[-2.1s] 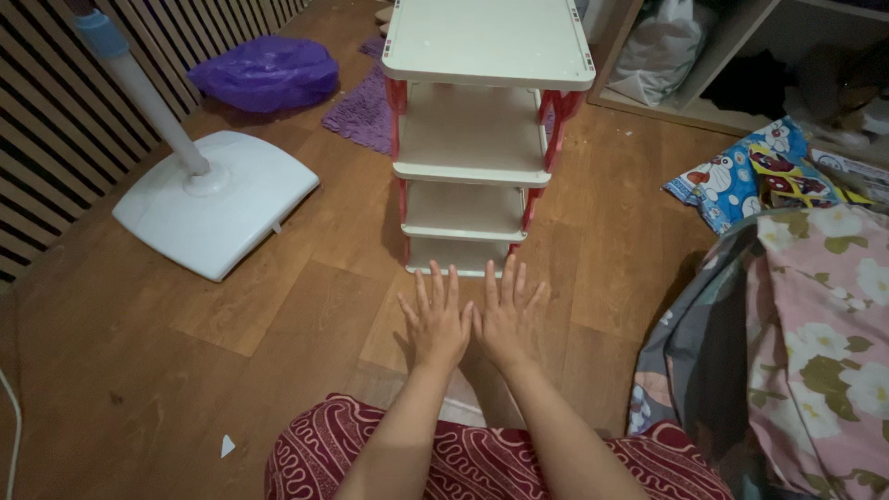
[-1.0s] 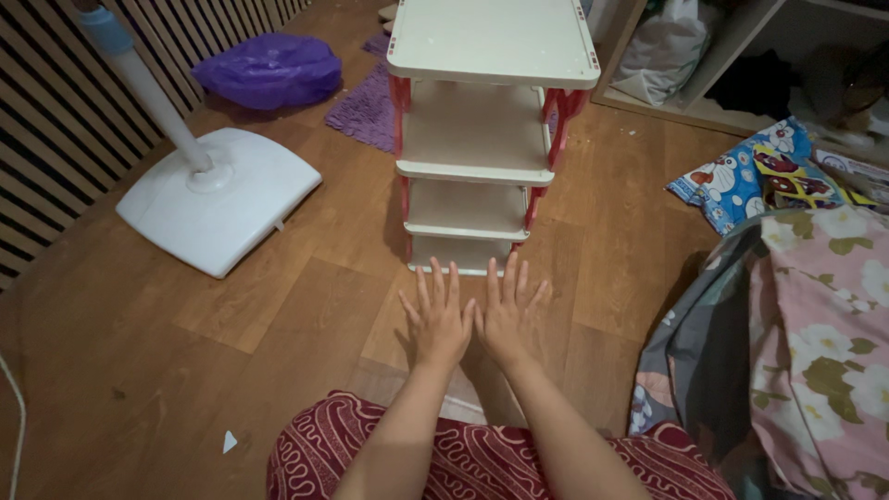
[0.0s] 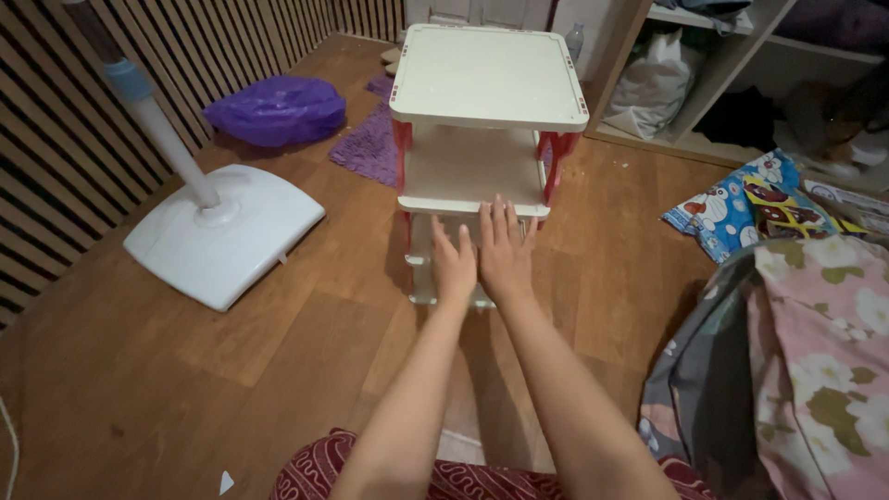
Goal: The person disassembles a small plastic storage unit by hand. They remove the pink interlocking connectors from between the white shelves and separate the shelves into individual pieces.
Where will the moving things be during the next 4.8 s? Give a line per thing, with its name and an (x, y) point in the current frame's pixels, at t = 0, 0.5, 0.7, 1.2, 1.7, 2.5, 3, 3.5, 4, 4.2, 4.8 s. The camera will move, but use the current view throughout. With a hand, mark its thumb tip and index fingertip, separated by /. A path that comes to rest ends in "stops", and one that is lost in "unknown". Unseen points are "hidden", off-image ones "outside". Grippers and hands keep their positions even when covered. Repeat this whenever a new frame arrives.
white and pink plastic shelf unit: (475, 164) (474, 171) (470, 172) (400, 211) (369, 290) (375, 301) (381, 299) (386, 306) stops
pink X-shaped plastic connector: hidden hidden hidden (356, 192) (361, 257) (372, 281) (372, 287) (377, 294) stops
left hand: (464, 227)/(432, 214) (436, 206)/(438, 212) (442, 212)/(430, 207) (431, 251)/(428, 256) (428, 313)/(426, 316) (433, 334)/(428, 341) (486, 342)/(456, 340) (525, 323)/(517, 301) stops
right hand: (474, 242)/(489, 204) (482, 233)/(479, 209) (482, 237)/(476, 211) (549, 270)/(584, 239) (525, 328)/(527, 325) (516, 348)/(519, 344) (517, 338)/(533, 322) (529, 327)/(535, 306) stops

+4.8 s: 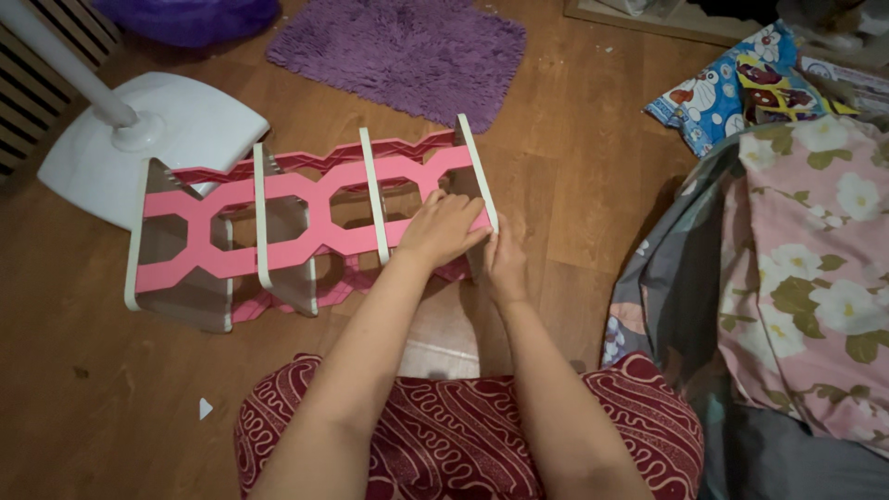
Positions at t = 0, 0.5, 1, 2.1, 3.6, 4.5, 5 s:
white and pink plastic shelf unit: (321, 225) (319, 226) (319, 229) (343, 231) (351, 233) stops
pink X-shaped plastic connector: (318, 214) (318, 214) (316, 218) (346, 216) stops
left hand: (485, 231)/(477, 209) (486, 230)/(474, 214) (485, 229)/(476, 209) (410, 249)/(400, 222) (422, 248)/(416, 217) (421, 248)/(417, 217) (425, 246)/(408, 204)
right hand: (492, 234)/(496, 211) (492, 235)/(495, 208) (493, 235)/(495, 209) (419, 253)/(423, 221) (441, 248)/(428, 216) (442, 247)/(430, 215) (435, 247)/(441, 207)

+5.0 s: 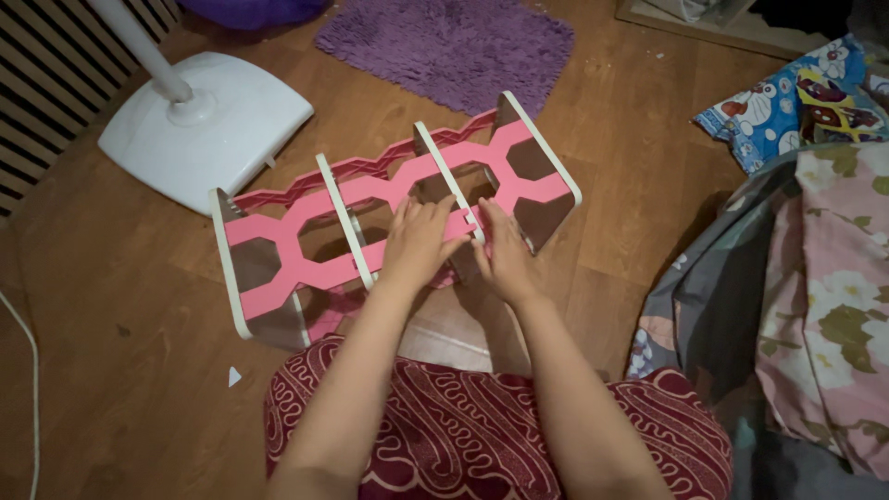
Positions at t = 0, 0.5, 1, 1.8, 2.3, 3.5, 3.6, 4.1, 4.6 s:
white and pink plastic shelf unit: (394, 224) (392, 223) (481, 219) (492, 221) (490, 208) stops
pink X-shaped plastic connector: (396, 206) (398, 209) (485, 207) (494, 209) (508, 197) (506, 187) (503, 185) (505, 187) (507, 204)
left hand: (467, 238)/(454, 195) (364, 230)/(342, 229) (438, 242)/(428, 218) (452, 273)/(435, 227) (440, 263)/(420, 219) (539, 243)/(534, 216) (538, 242)/(533, 215) (553, 185)/(544, 144) (542, 180)/(534, 153)
right hand: (475, 241)/(485, 201) (453, 250)/(466, 211) (447, 262)/(442, 226) (454, 257)/(456, 246) (469, 250)/(469, 236) (587, 209)/(580, 210) (588, 210)/(579, 215) (569, 171)/(584, 145) (553, 177)/(567, 140)

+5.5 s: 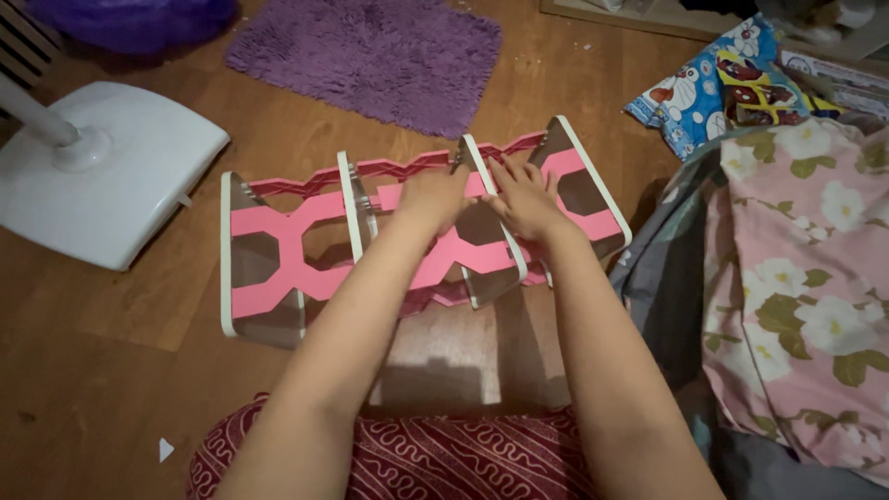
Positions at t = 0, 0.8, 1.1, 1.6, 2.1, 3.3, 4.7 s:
white and pink plastic shelf unit: (420, 232) (419, 230) (415, 230) (425, 233) (413, 266) (410, 235) (396, 248)
pink X-shaped plastic connector: (436, 228) (437, 229) (428, 234) (383, 261) (368, 339) (405, 431) (405, 431)
left hand: (470, 202)/(456, 180) (467, 203)/(455, 181) (454, 203)/(441, 179) (407, 191)/(373, 169) (379, 269)/(354, 268) (383, 325)/(363, 325) (354, 287)/(341, 280)
right hand: (482, 199)/(490, 159) (481, 198)/(488, 158) (483, 195)/(486, 155) (480, 202)/(493, 156) (450, 296)/(438, 270) (462, 318)/(476, 314) (460, 244)/(476, 245)

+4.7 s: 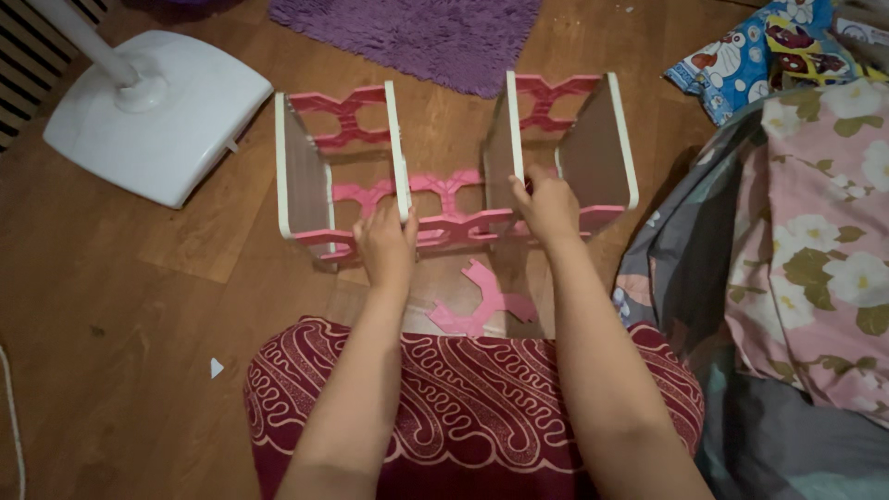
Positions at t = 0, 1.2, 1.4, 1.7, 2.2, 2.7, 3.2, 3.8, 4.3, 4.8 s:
pink X-shaped plastic connector: (463, 232) (449, 228) (445, 229) (446, 226) (447, 227) (447, 225) (477, 230) (470, 240) (469, 234) (480, 185)
left hand: (412, 212)/(401, 206) (511, 216)/(506, 210) (513, 218)/(504, 212) (516, 216)/(507, 210) (518, 220)/(502, 210) (510, 222)/(501, 191) (420, 203)/(404, 208) (417, 211)/(402, 214) (424, 229)/(398, 223) (415, 189)/(387, 175)
right hand: (512, 178)/(525, 182) (512, 193)/(524, 191) (518, 191)/(529, 193) (521, 191)/(532, 191) (518, 189)/(527, 189) (530, 179)/(532, 185) (429, 241)/(427, 212) (437, 234)/(432, 222) (439, 267)/(433, 255) (450, 237)/(438, 211)

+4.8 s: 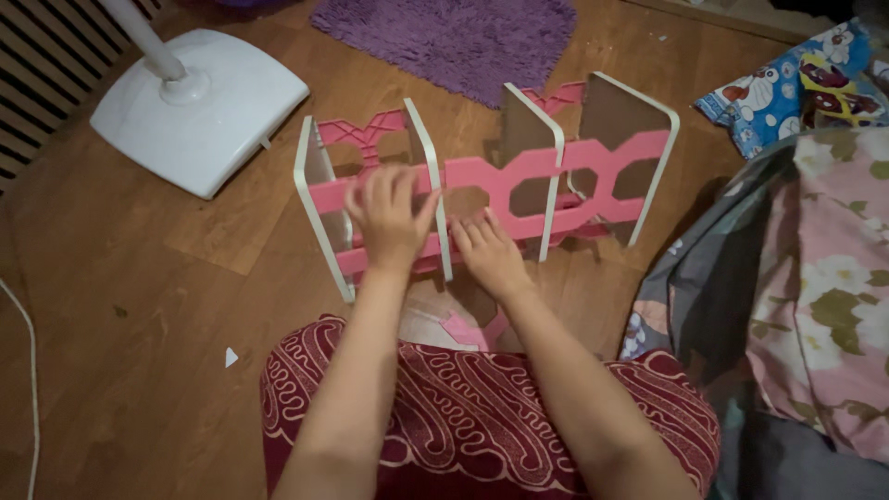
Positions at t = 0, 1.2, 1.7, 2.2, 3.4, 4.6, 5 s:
white and pink plastic shelf unit: (483, 187) (496, 213) (493, 209) (488, 208) (487, 210) (363, 212) (363, 212)
pink X-shaped plastic connector: (499, 197) (507, 176) (509, 171) (508, 171) (502, 175) (506, 152) (530, 166)
left hand: (436, 196)/(411, 180) (448, 227)/(430, 194) (434, 222)/(415, 174) (553, 229)/(549, 184) (560, 220)/(555, 194) (533, 216)/(526, 175) (512, 224)/(490, 169)
right hand: (466, 246)/(456, 219) (469, 218)/(467, 200) (474, 218)/(469, 201) (556, 235)/(574, 182) (565, 224)/(567, 185) (510, 227)/(517, 180) (539, 203)/(553, 196)

